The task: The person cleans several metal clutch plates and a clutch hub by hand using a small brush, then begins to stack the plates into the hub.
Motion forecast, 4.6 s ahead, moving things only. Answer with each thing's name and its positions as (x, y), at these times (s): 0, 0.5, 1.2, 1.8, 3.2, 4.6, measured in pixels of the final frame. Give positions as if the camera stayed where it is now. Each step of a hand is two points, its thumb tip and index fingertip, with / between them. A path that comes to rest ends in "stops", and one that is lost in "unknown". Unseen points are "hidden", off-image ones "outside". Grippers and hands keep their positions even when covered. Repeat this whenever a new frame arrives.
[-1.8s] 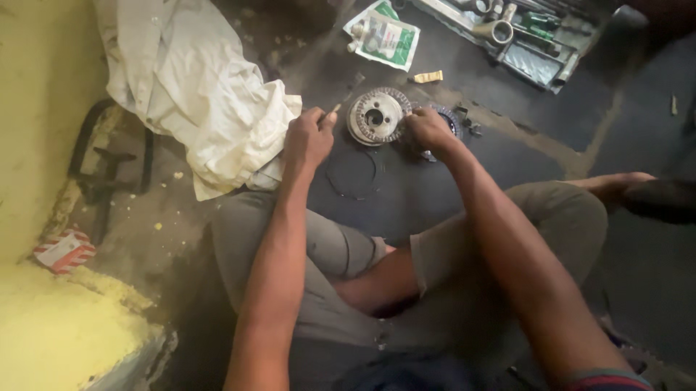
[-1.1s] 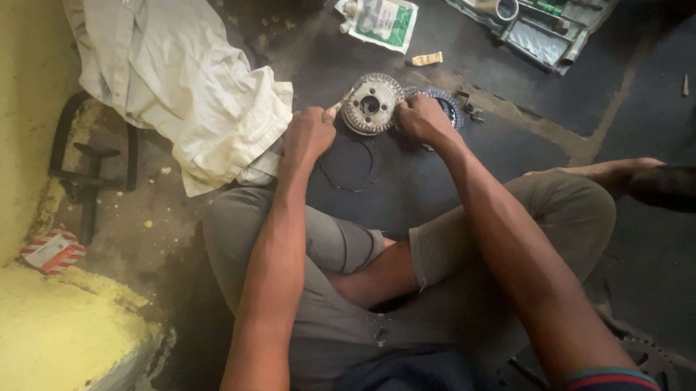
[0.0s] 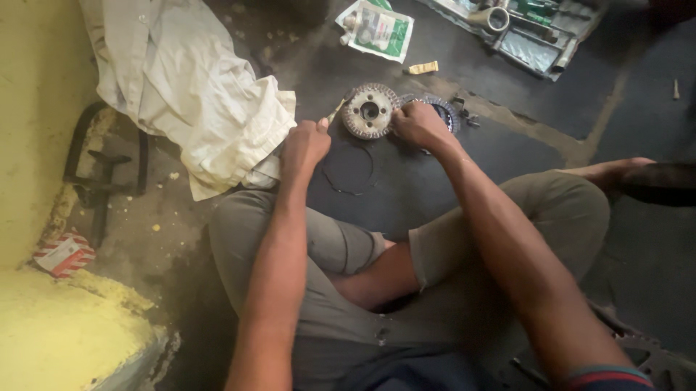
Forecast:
small cleaning brush: (336, 111) (337, 111) (337, 111) (349, 114) (365, 115) (368, 121)
left hand: (323, 118)/(314, 131) (326, 118)/(318, 132) (327, 117)/(319, 132) (335, 120)/(325, 132) (349, 125)/(342, 137) (357, 128)/(348, 141)

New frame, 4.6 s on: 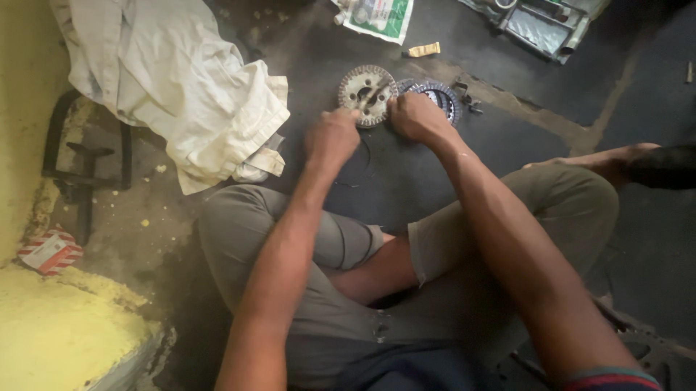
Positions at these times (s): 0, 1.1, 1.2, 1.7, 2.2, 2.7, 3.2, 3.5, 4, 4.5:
small cleaning brush: (367, 104) (363, 99) (355, 100) (362, 110) (351, 101) (354, 105) (359, 106) (357, 103) (351, 85) (343, 85)
left hand: (355, 111)/(346, 125) (349, 110)/(343, 126) (341, 110)/(333, 126) (347, 116)/(338, 130) (339, 109)/(330, 123) (338, 112)/(328, 125) (346, 114)/(335, 120) (345, 110)/(333, 119) (339, 95)/(324, 106) (331, 97)/(317, 111)
right hand: (391, 97)/(401, 116) (392, 95)/(404, 124) (394, 94)/(405, 124) (392, 94)/(402, 120) (388, 97)/(401, 119) (390, 94)/(403, 121) (386, 94)/(399, 114) (384, 94)/(397, 113) (395, 95)/(403, 109) (401, 109)/(413, 119)

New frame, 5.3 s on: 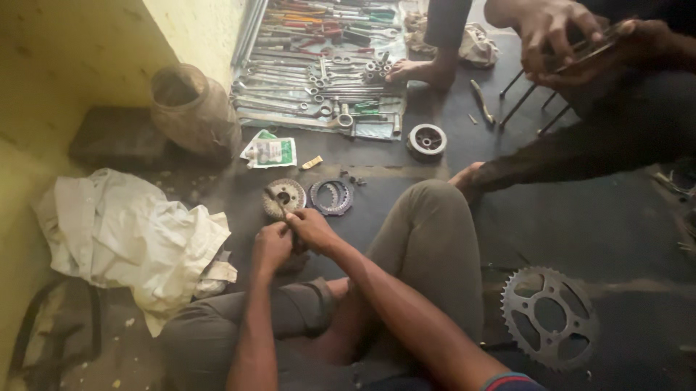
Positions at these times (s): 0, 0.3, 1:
small cleaning brush: (281, 205) (283, 200) (285, 189)
left hand: (290, 225)/(290, 228) (308, 248)/(310, 234) (317, 315)/(325, 278)
right hand: (290, 217)/(287, 229) (286, 214)/(285, 222) (295, 203)/(291, 211)

